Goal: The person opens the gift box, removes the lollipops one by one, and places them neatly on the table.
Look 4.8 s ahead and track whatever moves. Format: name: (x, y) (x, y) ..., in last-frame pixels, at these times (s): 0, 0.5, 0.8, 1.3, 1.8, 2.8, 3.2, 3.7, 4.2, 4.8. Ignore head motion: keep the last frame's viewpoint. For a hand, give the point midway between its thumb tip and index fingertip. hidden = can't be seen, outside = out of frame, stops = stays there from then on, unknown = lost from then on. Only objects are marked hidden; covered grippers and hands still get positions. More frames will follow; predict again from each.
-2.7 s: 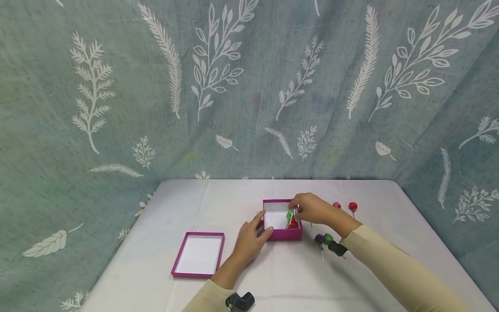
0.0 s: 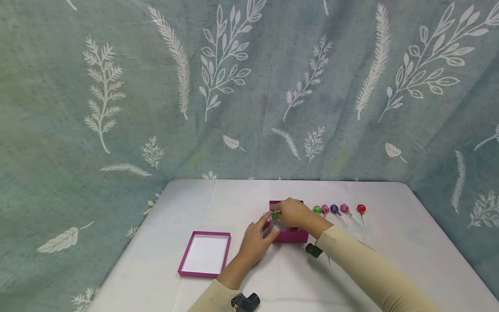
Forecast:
green lollipop: (275, 216) (276, 217) (275, 219) (276, 219) (279, 210) (316, 211) (334, 217) (347, 236) stops
right hand: (265, 214) (266, 215) (265, 216) (266, 216) (266, 209) (302, 209) (320, 215) (333, 234) stops

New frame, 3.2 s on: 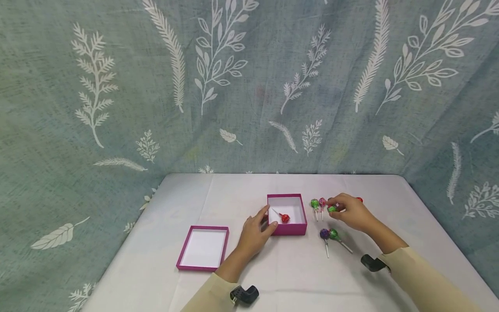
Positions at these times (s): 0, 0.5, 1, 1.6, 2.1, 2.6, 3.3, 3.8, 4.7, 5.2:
green lollipop: (332, 211) (345, 230) (342, 233) (344, 233) stops
right hand: (318, 209) (330, 227) (326, 229) (330, 229) (331, 233) (329, 227) (294, 213) (272, 215) (268, 223) (274, 223)

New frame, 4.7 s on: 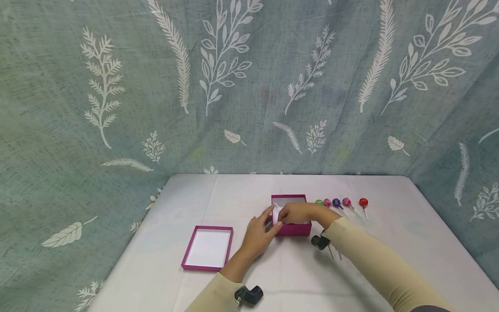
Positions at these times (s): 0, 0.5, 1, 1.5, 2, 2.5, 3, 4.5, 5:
red lollipop: hidden (291, 219) (297, 209) (300, 201) (312, 193) (326, 203) (342, 212) (362, 234) (361, 234)
right hand: (272, 224) (279, 223) (285, 214) (288, 201) (298, 194) (313, 202) (324, 210) (346, 231) (345, 233)

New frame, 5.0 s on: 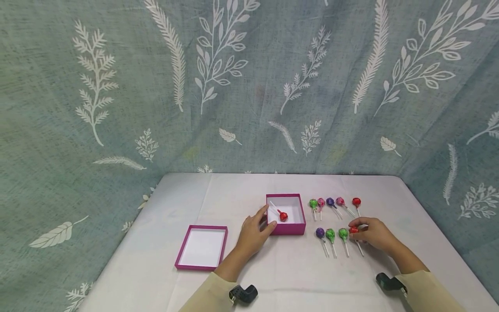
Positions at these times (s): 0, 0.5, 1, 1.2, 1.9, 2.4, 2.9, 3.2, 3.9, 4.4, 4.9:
right hand: (339, 232) (339, 232) (338, 232) (340, 230) (324, 217) (299, 210) (282, 210) (275, 212) (267, 217) (269, 219) (272, 214)

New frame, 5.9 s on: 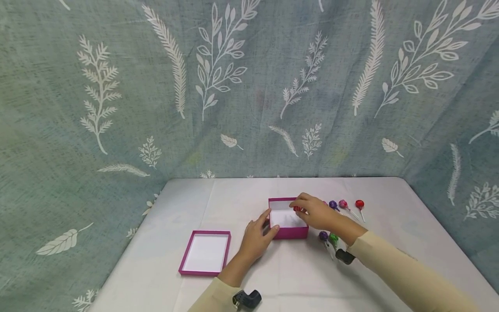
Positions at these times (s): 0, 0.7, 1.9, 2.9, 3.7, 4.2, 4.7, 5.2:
red lollipop: (297, 208) (304, 204) (337, 201) (354, 212) (366, 226) (370, 231) stops
right hand: (283, 209) (292, 201) (321, 200) (339, 211) (349, 222) (354, 228) stops

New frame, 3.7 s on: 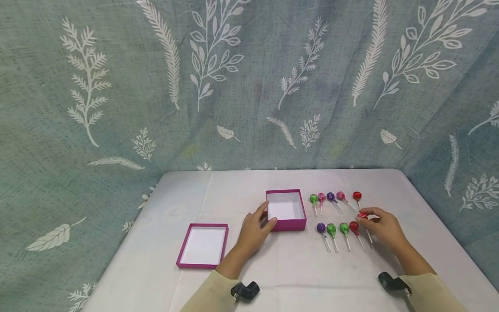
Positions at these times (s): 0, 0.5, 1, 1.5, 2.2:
right hand: (347, 215) (351, 221) stops

